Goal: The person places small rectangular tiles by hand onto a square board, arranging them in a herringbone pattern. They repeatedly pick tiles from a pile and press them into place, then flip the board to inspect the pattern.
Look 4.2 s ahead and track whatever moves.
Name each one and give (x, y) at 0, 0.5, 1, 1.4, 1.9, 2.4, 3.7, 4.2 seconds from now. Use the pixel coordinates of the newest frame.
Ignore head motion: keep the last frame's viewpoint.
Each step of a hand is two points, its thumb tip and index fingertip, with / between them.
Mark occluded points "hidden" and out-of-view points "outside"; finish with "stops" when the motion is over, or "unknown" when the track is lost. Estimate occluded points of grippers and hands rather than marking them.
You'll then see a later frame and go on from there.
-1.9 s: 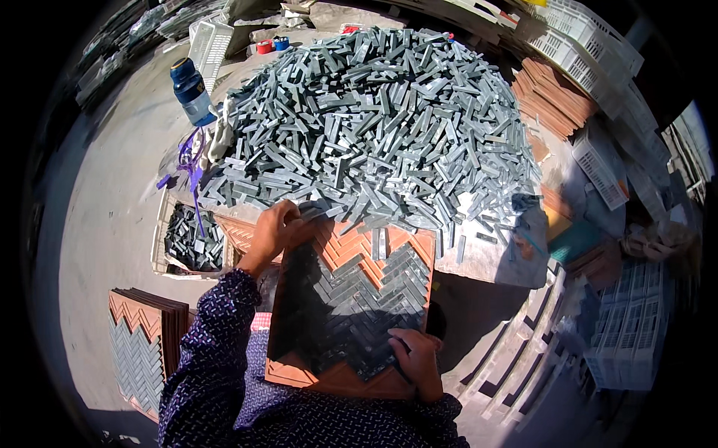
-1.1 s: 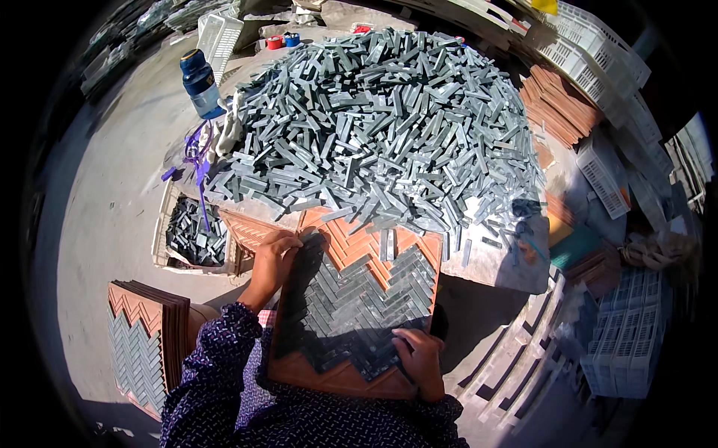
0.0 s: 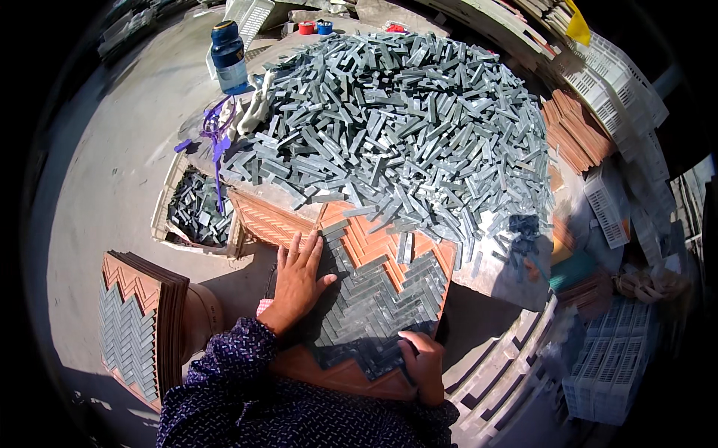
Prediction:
small gray rectangular tile: (402, 246) (376, 229) (366, 237) (363, 248) (369, 255) hidden hidden hidden
small gray rectangular tile: (409, 248) hidden hidden hidden hidden (390, 225) (367, 247) hidden
left hand: (333, 279)/(314, 236) (318, 278)/(299, 245) (295, 305)/(292, 294) stops
right hand: (401, 341)/(402, 333) (374, 241)/(373, 224) (364, 236)/(367, 229) (360, 251)/(364, 243) (363, 260)/(362, 247) (377, 230)/(393, 224) (364, 247)/(365, 241) (407, 252)/(418, 242)

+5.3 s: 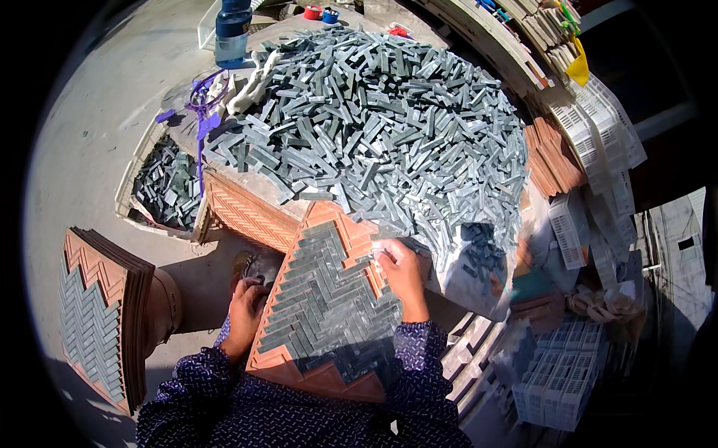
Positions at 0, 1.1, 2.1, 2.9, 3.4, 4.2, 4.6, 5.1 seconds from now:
orange herringbone mold board filled with gray tiles: (333, 304) (334, 303) (335, 303) (332, 304) (333, 303) (336, 303) (335, 302) (348, 308)
small gray rectangular tile: (379, 250) (381, 260) (373, 279) hidden hidden hidden hidden hidden
left hand: (267, 300)/(266, 292) (266, 300)/(265, 292) (266, 299)/(264, 291) (265, 300)/(265, 293) (266, 298)/(266, 291) (264, 296)/(264, 291) (262, 295)/(262, 289) (341, 286)/(353, 257)
right hand: (374, 253)/(372, 243) (385, 268)/(389, 261) (370, 286)/(376, 274) (364, 255)/(363, 242) (366, 250)/(370, 240) (346, 254)/(364, 237) (392, 234)/(397, 223) (392, 231)/(398, 222)

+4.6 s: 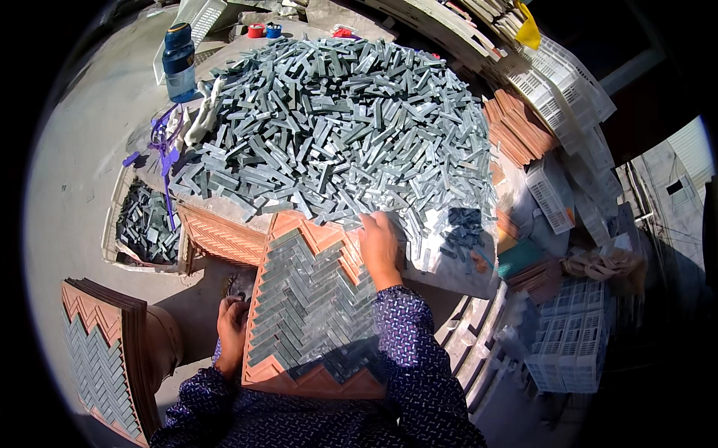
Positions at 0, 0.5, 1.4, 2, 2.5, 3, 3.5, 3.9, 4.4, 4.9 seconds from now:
small gray rectangular tile: (363, 216) (369, 211) (335, 258) (341, 257) (342, 258) (345, 264) hidden hidden hidden hidden
small gray rectangular tile: hidden hidden hidden hidden hidden hidden (384, 247) (380, 245) (352, 263) (342, 252)
left hand: (248, 312)/(247, 306) (316, 289)/(322, 259) (330, 286)/(324, 248) (332, 287)/(326, 248) (332, 286)/(326, 247) (331, 290)/(338, 261) (339, 310)/(340, 279) (346, 311)/(346, 275) (347, 307)/(345, 273) (337, 304)/(338, 272)
right hand: (360, 230)/(363, 218) (361, 228)/(365, 218) (341, 270)/(347, 257) (342, 267)/(349, 259) (339, 268)/(339, 252) (343, 271)/(348, 266) (381, 255)/(384, 250) (373, 248)/(379, 239) (349, 265)/(352, 259) (347, 258)/(350, 255)

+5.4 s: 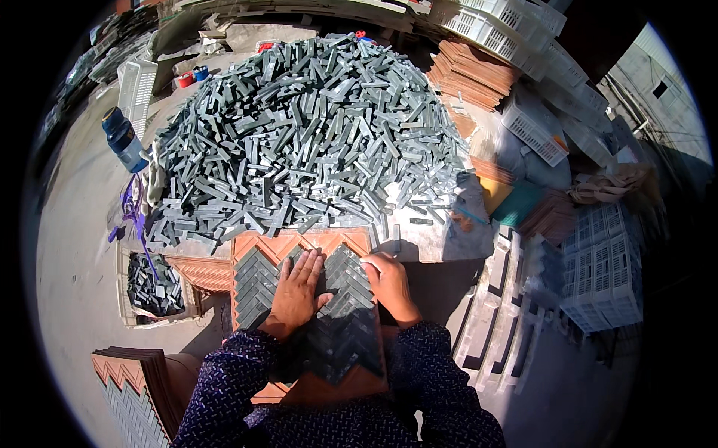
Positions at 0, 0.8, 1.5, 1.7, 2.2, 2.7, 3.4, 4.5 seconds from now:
left hand: (332, 296)/(319, 257) (307, 277)/(302, 243) (225, 250)/(212, 220) (225, 316)/(224, 302) (246, 335)/(228, 311) (280, 332)/(268, 298) (291, 366)/(275, 326) (216, 343)/(218, 326)
right hand: (364, 265)/(363, 260) (315, 252)/(309, 227) (371, 264)/(377, 243) (388, 321)/(389, 305) (358, 333)/(380, 299) (328, 334)/(335, 298) (320, 361)/(319, 319) (321, 352)/(319, 309)

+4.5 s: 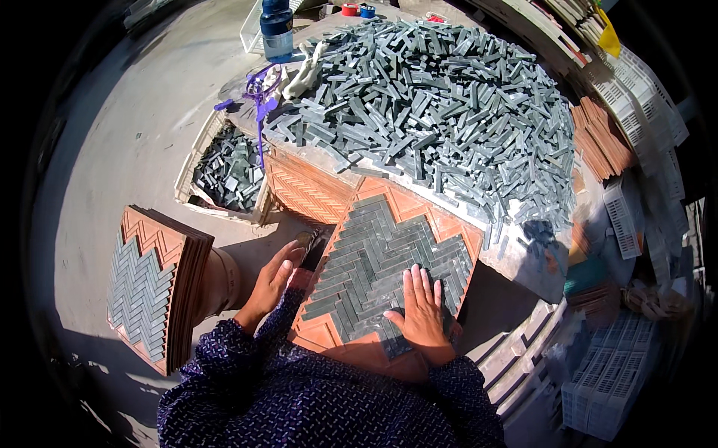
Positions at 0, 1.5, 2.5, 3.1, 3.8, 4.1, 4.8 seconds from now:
orange herringbone mold board filled with gray tiles: (384, 276) (389, 275) (389, 275) (387, 274) (388, 273) (392, 272) (391, 335)
empty orange herringbone mold board with smooth back: (307, 189) (307, 189) (305, 193) (311, 206) (282, 232) (245, 253) (211, 188)
left hand: (290, 257)/(297, 241) (318, 277)/(319, 283) (329, 217)/(333, 194) (317, 204)/(310, 202) (283, 226)/(278, 225) (233, 254)/(222, 252) (100, 214)/(123, 174)
right hand: (386, 313)/(409, 273) (438, 318)/(442, 306) (447, 313)/(449, 306) (455, 315)/(458, 308) (452, 313)/(456, 304) (450, 313)/(452, 304) (408, 299)/(412, 283)

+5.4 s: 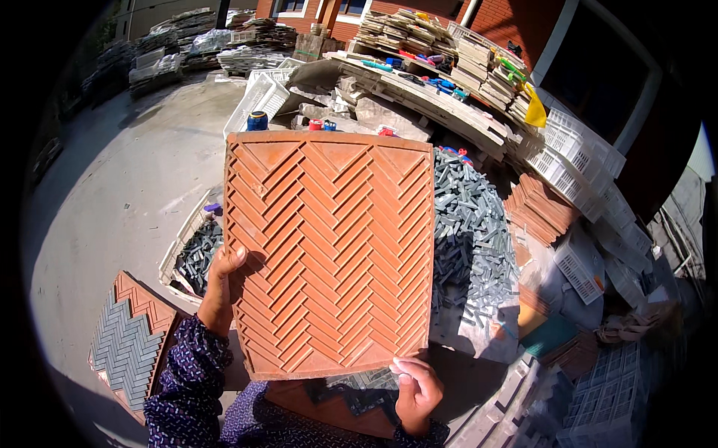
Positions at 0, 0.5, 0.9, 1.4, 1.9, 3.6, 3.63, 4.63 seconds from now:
orange herringbone mold board filled with gray tiles: (342, 401) (342, 401) (342, 401) (368, 342) (386, 295) (382, 291) (383, 291) hidden
empty orange herringbone mold board with smooth back: (331, 252) (396, 230) (398, 301) (362, 324) (356, 365) stops
left hand: (244, 251)/(256, 241) (327, 286)/(332, 271) (361, 317)/(400, 311) (279, 334)/(289, 324) (274, 359)/(282, 360) (284, 342)/(279, 346) (286, 344)/(280, 346) (331, 292)/(334, 272)
right hand: (403, 372)/(403, 362) (501, 334)/(454, 319) (499, 343)/(480, 316) (421, 433)/(403, 399) (398, 410)/(406, 390) (408, 394)/(414, 381) (408, 394)/(416, 380) (401, 324)/(412, 308)

